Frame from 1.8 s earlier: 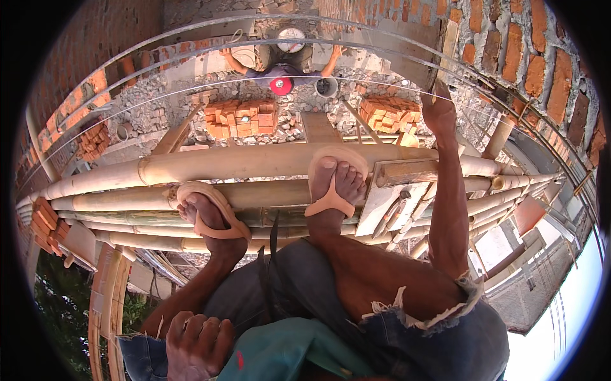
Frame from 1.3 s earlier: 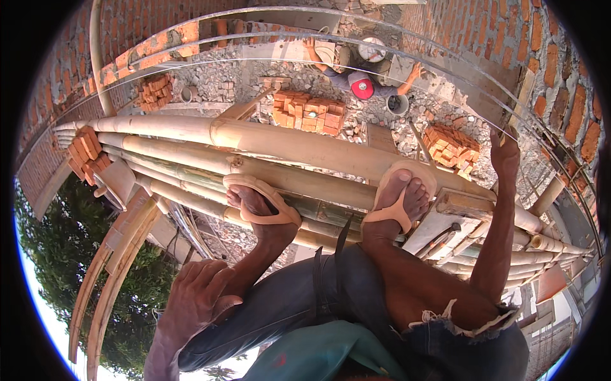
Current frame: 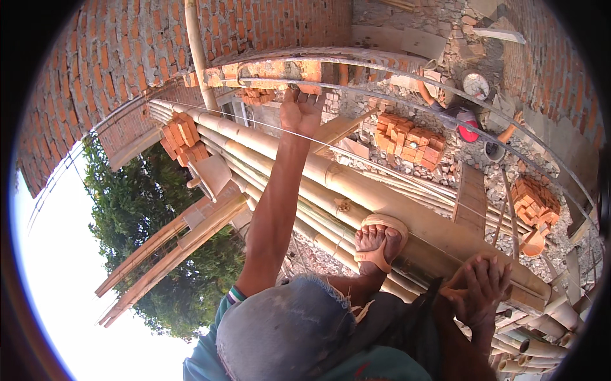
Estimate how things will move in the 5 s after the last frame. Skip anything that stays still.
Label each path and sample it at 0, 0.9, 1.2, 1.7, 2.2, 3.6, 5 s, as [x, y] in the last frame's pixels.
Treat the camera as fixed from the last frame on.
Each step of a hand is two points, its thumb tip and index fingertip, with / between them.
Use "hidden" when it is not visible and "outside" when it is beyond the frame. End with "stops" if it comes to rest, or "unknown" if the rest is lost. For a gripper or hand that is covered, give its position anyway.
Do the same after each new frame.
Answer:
left hand: [293, 86]/[302, 78] [275, 91]/[282, 86] [272, 93]/[278, 88] [266, 93]/[272, 87] [259, 94]/[267, 91] [254, 105]/[256, 97] [373, 194]/[369, 187]
right hand: [451, 291]/[471, 269] [446, 301]/[464, 272] [448, 292]/[470, 267] [449, 291]/[468, 272] [450, 289]/[465, 273] [451, 292]/[468, 273] [465, 280]/[478, 263]

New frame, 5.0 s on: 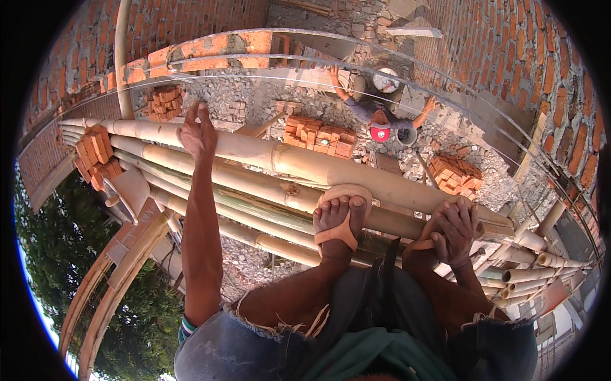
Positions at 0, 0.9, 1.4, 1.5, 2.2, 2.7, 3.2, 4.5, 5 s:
left hand: [314, 176]/[309, 171] [212, 106]/[203, 99] [204, 101]/[201, 104] [201, 101]/[198, 103] [211, 102]/[204, 102] [217, 103]/[211, 102] [211, 103]/[207, 102] [219, 102]/[217, 103] [218, 101]/[217, 104]
right hand: [433, 233]/[440, 215] [435, 371]/[440, 379] [435, 370]/[433, 380] [436, 374]/[433, 379] [398, 269]/[400, 248] [397, 248]/[412, 240] [391, 241]/[406, 232] [401, 238]/[413, 236] [401, 237]/[413, 231]

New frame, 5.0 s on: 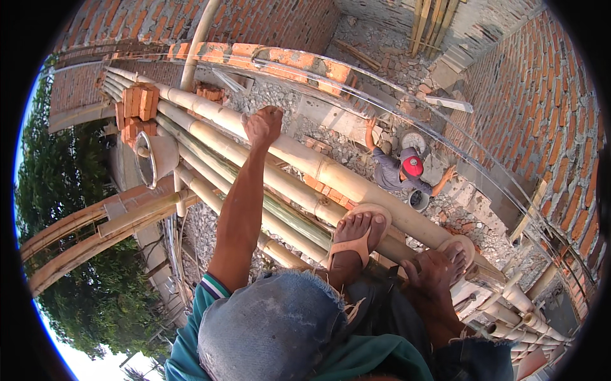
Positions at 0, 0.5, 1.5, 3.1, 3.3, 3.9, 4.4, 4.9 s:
plywood panel with wooden block: [475, 290] [475, 290] [475, 290] [464, 188] [423, 136] [366, 118] [282, 158] [367, 139]
hammer: [465, 304] [465, 304] [465, 304] [468, 320] [466, 314] [444, 325] [439, 325] hidden
left hand: [281, 108]/[276, 111] [281, 109]/[276, 111] [340, 126]/[342, 114] [422, 131]/[409, 74] [343, 89]/[324, 42] [263, 99]/[249, 65] [235, 163]/[219, 117] [347, 153]/[358, 121]
right hand: [406, 264]/[418, 261] [406, 266]/[418, 263] [451, 309]/[463, 311] [449, 310]/[464, 309] [445, 304]/[460, 305] [427, 321]/[441, 326] [433, 262]/[456, 245] [388, 322]/[395, 284]

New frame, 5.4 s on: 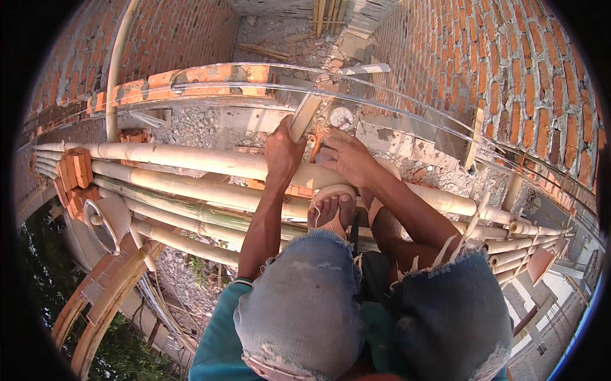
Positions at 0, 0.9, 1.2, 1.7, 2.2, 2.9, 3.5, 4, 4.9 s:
plywood panel with wooden block: [305, 116] [298, 114] [280, 97] [279, 89] [277, 88] [284, 95] [282, 93] [294, 102] [322, 112]
left hand: [306, 137]/[291, 117] [266, 161]/[245, 142] [265, 166]/[250, 146] [263, 170]/[250, 152] [260, 169]/[249, 154] [271, 171]/[261, 151] [271, 175]/[258, 157] [270, 173]/[258, 156] [277, 162]/[262, 140]
right hand: [325, 136]/[322, 136] [290, 116]/[295, 111] [274, 103]/[280, 94] [269, 96]/[278, 86] [274, 93]/[275, 89] [283, 99]/[287, 90] [281, 99]/[286, 91] [295, 103]/[299, 97] [321, 104]/[315, 111]

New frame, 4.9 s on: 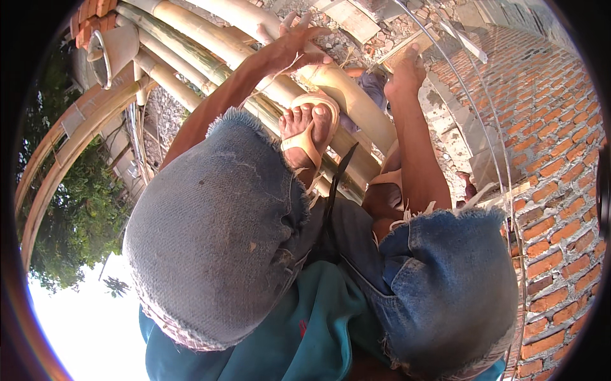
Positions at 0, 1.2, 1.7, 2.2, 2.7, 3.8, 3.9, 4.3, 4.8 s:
plywood panel with wooden block: [409, 50] [399, 43] [400, 43] [398, 38] [402, 35] [402, 30] [401, 30] [398, 32] [397, 34]
left hand: [330, 64]/[329, 32] [293, 49]/[296, 28] [303, 58]/[304, 33] [308, 62]/[306, 35] [313, 62]/[313, 36] [314, 57]/[318, 34] [313, 56]/[315, 34] [312, 53]/[314, 34] [312, 50]/[311, 32]
right hand: [417, 45]/[404, 44] [399, 36]/[387, 41] [394, 32]/[386, 39] [394, 32]/[384, 38] [399, 33]/[389, 37] [401, 27]/[394, 25] [402, 27]/[393, 26] [393, 25]/[386, 29] [390, 26]/[384, 31]

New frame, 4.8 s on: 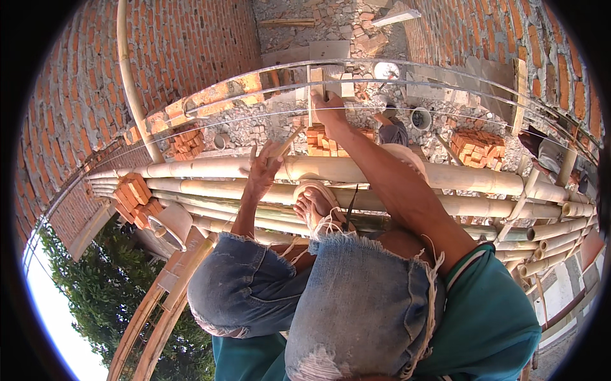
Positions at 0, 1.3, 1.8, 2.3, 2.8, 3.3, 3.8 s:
right hand: [310, 93]/[315, 97] [307, 96]/[312, 94] [305, 97]/[311, 93] [302, 98]/[307, 93] [301, 98]/[304, 92] [301, 97]/[305, 92] [296, 93]/[303, 87]

